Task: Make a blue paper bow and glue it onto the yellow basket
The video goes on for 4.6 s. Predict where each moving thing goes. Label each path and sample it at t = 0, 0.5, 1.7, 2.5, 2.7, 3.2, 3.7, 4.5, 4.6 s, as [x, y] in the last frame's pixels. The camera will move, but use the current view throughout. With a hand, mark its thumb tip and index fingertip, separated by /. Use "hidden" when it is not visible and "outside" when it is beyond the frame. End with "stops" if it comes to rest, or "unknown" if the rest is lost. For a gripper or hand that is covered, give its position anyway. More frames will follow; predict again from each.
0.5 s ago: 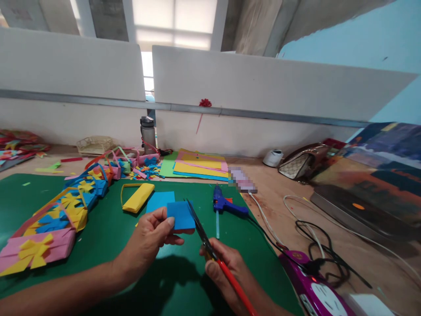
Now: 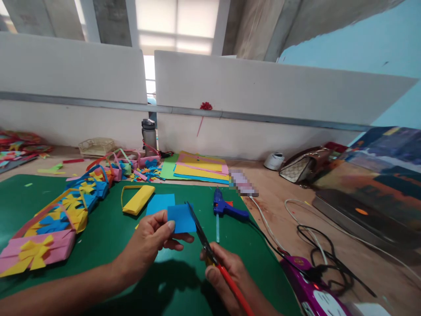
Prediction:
red and yellow handled scissors: [210, 253] [211, 252] [214, 254] [209, 258] stops
folded blue paper: [182, 219] [181, 218] [177, 216] [176, 229] stops
left hand: [179, 218]/[181, 225] [179, 217]/[180, 226] [173, 208]/[171, 224] [177, 216]/[172, 234] [177, 216]/[172, 236] [176, 215]/[173, 234] [176, 215]/[169, 236] [180, 217]/[175, 234] [179, 216]/[174, 235]
right hand: [205, 263]/[200, 264] [206, 263]/[200, 263] [205, 269]/[205, 267] [206, 284]/[203, 270] [211, 277]/[207, 276] [212, 286]/[207, 275] [209, 296]/[200, 276] [204, 278]/[198, 270] [203, 277]/[199, 270]

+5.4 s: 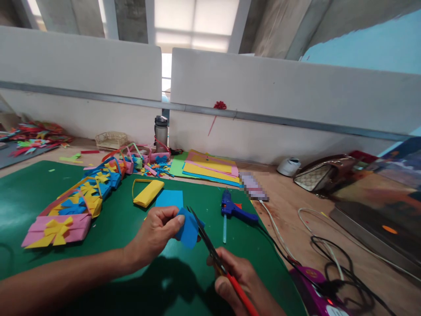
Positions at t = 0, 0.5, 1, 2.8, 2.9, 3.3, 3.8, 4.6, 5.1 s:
red and yellow handled scissors: [217, 259] [219, 261] [219, 262] [217, 261] [218, 261] [224, 260] [226, 260] [215, 253] [206, 279]
folded blue paper: [188, 228] [187, 229] [186, 230] [186, 234] [186, 234] [188, 235] [195, 258] [185, 256] [168, 236]
left hand: [188, 215]/[177, 231] [188, 214]/[184, 229] [186, 211]/[179, 226] [187, 215]/[175, 231] [187, 215]/[174, 232] [188, 216]/[177, 232] [194, 238]/[193, 252] [189, 263]/[184, 272] [173, 240]/[167, 242]
right hand: [213, 273]/[208, 272] [210, 272]/[213, 276] [211, 275]/[216, 279] [211, 276]/[214, 281] [210, 275]/[213, 278] [212, 277]/[214, 271] [204, 269]/[209, 241] [194, 262]/[202, 239] [210, 307]/[193, 258]

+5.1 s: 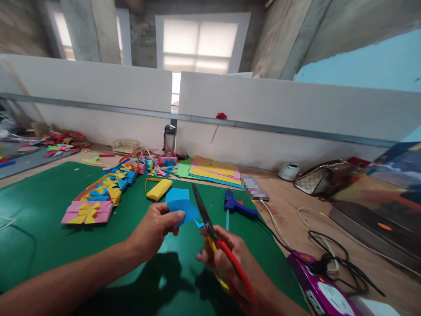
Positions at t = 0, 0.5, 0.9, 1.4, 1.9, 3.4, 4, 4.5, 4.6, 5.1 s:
red and yellow handled scissors: [213, 238] [212, 243] [211, 245] [209, 245] [210, 245] [213, 248] [215, 249] [233, 240] [235, 237] [230, 241]
folded blue paper: [183, 211] [180, 207] [181, 211] [181, 211] [181, 211] [180, 212] [181, 212] [189, 220] [191, 224] [198, 256]
left hand: [187, 212]/[182, 216] [186, 204]/[184, 201] [188, 209]/[184, 206] [187, 209]/[185, 209] [187, 209]/[186, 208] [189, 210]/[186, 207] [189, 212]/[188, 207] [193, 223]/[195, 227] [194, 226]/[197, 228] [189, 251]/[199, 246]
right hand: [216, 245]/[201, 230] [220, 254]/[202, 245] [214, 256]/[204, 256] [211, 256]/[203, 256] [209, 256]/[202, 254] [203, 256]/[207, 257] [205, 258]/[208, 258] [209, 245]/[213, 232] [210, 241]/[214, 226] [207, 245]/[210, 230]

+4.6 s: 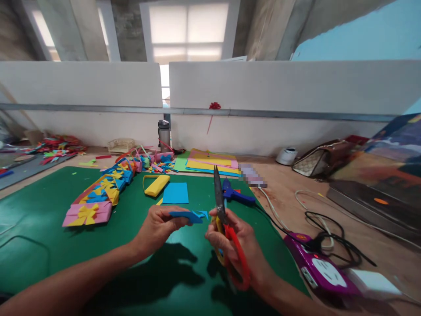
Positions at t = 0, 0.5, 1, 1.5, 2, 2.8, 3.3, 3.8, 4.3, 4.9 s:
red and yellow handled scissors: [224, 224] [220, 228] [225, 221] [218, 227] [219, 222] [241, 205] [252, 211] [203, 236] [208, 245] [208, 245]
folded blue paper: [186, 216] [194, 245] [197, 231] [198, 243] [198, 236] [179, 197] [215, 246] [226, 274] [226, 280] [219, 246]
blue hot glue gun: [233, 193] [233, 193] [233, 193] [233, 193] [233, 193] [233, 193] [233, 193] [233, 193] [230, 193] [217, 189]
left hand: [188, 218]/[192, 220] [186, 242]/[195, 236] [194, 228]/[190, 242] [197, 231]/[196, 243] [194, 222]/[187, 234] [179, 201]/[174, 208] [208, 245]/[203, 253] [216, 267]/[216, 277] [215, 274]/[211, 279] [210, 241]/[208, 249]
right hand: [203, 231]/[209, 216] [201, 234]/[204, 220] [206, 224]/[211, 212] [202, 241]/[203, 223] [204, 232]/[207, 216] [221, 206]/[225, 198] [228, 209]/[232, 200] [211, 251]/[208, 239] [235, 199]/[235, 193] [222, 189]/[222, 184]

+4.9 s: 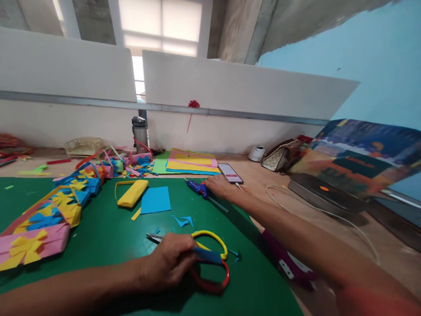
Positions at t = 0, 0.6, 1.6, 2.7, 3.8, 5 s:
folded blue paper: [207, 255] [190, 229] [192, 233] [191, 231] [191, 241] [194, 248]
left hand: [197, 252]/[194, 261] [186, 223]/[184, 238] [186, 228]/[185, 241] [189, 229]/[190, 235] [197, 250]/[195, 225] [192, 236]/[188, 250]
right hand: [204, 189]/[204, 183] [197, 209]/[192, 219] [197, 226]/[192, 227] [199, 231]/[211, 244] [202, 239]/[198, 246] [201, 237]/[194, 231]

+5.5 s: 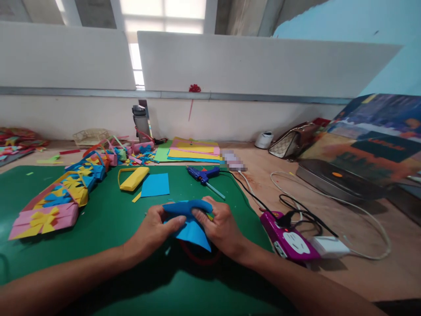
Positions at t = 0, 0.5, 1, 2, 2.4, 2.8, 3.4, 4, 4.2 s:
red and yellow handled scissors: [194, 251] [194, 251] [194, 251] [194, 251] [194, 251] [183, 230] [221, 193] [212, 181] [211, 179]
folded blue paper: [189, 221] [188, 219] [187, 219] [184, 217] [172, 198] [160, 190] [154, 184] [216, 271] [230, 264]
left hand: [186, 215]/[188, 213] [190, 218]/[191, 216] [189, 218]/[192, 217] [186, 216]/[190, 211] [174, 198]/[175, 194] [163, 188]/[163, 182] [157, 183]/[156, 177] [209, 263]/[215, 266] [225, 259]/[233, 268]
right hand: [193, 206]/[199, 218] [189, 208]/[199, 221] [187, 216]/[196, 225] [190, 214]/[196, 222] [201, 200]/[200, 206] [202, 237]/[191, 229] [208, 206]/[207, 190] [217, 178]/[202, 180] [214, 175]/[200, 179]

